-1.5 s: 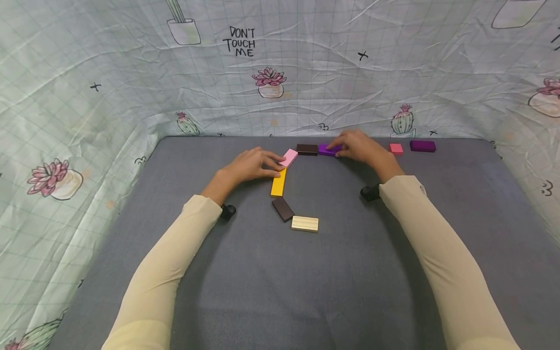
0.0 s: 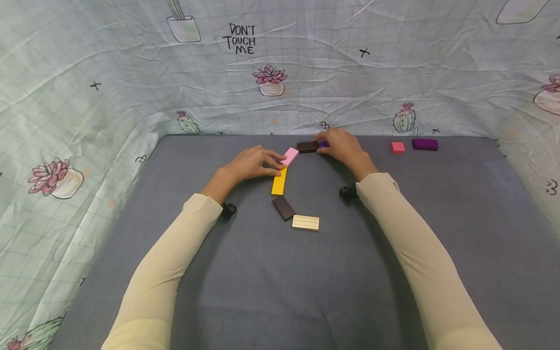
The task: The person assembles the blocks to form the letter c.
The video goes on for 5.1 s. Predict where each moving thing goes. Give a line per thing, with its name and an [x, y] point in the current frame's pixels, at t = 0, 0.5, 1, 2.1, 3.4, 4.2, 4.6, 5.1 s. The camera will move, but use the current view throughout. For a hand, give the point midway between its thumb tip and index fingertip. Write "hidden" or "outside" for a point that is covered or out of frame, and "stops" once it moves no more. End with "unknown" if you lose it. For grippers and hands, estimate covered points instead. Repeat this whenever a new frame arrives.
right hand: [315, 147] [327, 150] [325, 147] [363, 144] [408, 143] [424, 147] stops

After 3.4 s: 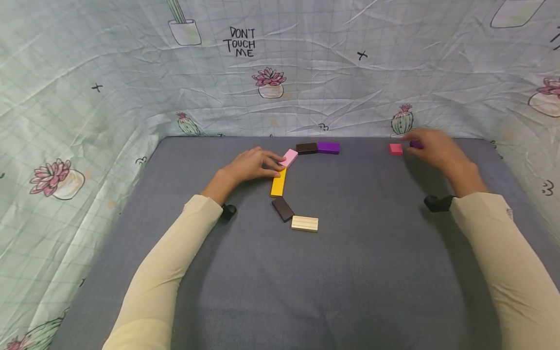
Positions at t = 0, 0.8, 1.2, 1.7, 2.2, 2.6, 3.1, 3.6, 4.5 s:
dark purple block: [417, 144] [421, 143] [422, 147] [424, 148] [423, 149] [425, 149] [427, 157] [410, 171] [376, 198]
left hand: [280, 173] [280, 173] [280, 173] [280, 174] [280, 173] [281, 173] [294, 189] [302, 226] [304, 230]
right hand: [406, 145] [421, 148] [421, 149] [423, 149] [422, 149] [424, 151] [422, 159] [405, 175] [370, 204]

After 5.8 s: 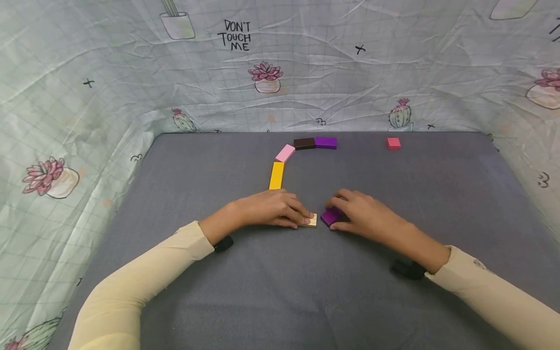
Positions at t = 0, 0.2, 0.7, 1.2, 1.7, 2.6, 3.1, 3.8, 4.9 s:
right hand: [329, 219] [336, 218] [334, 219] [333, 220] [333, 222] [336, 222] [342, 209] [365, 185] [385, 163]

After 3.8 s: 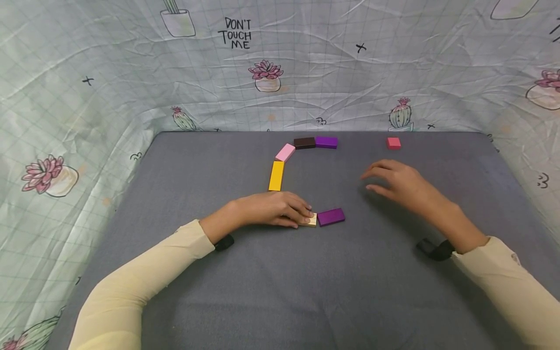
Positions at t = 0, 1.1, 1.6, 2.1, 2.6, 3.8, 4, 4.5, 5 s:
right hand: [365, 184] [385, 162] [394, 151] [395, 147] [395, 143] [389, 143] stops

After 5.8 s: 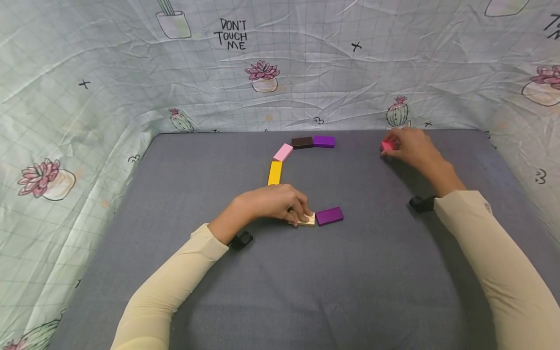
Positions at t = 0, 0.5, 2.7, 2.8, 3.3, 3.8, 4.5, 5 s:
small coral red block: [388, 146] [387, 149] [377, 169] [377, 169] [374, 170] [371, 175] [366, 183] [364, 190]
right hand: [383, 148] [383, 151] [376, 172] [376, 173] [375, 173] [371, 178] [366, 186] [363, 192]

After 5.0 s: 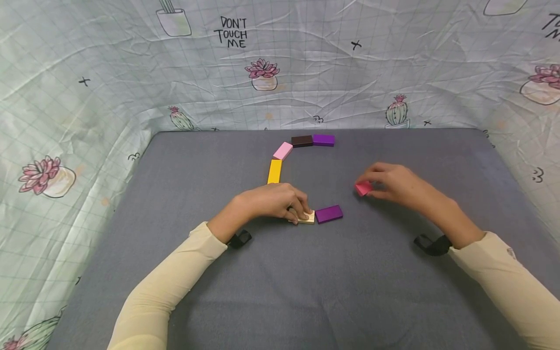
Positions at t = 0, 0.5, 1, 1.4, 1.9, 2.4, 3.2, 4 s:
small coral red block: [363, 188] [357, 195] [351, 202] [349, 206] [348, 207] [348, 207] [348, 207] hidden
right hand: [362, 191] [355, 198] [349, 205] [346, 209] stops

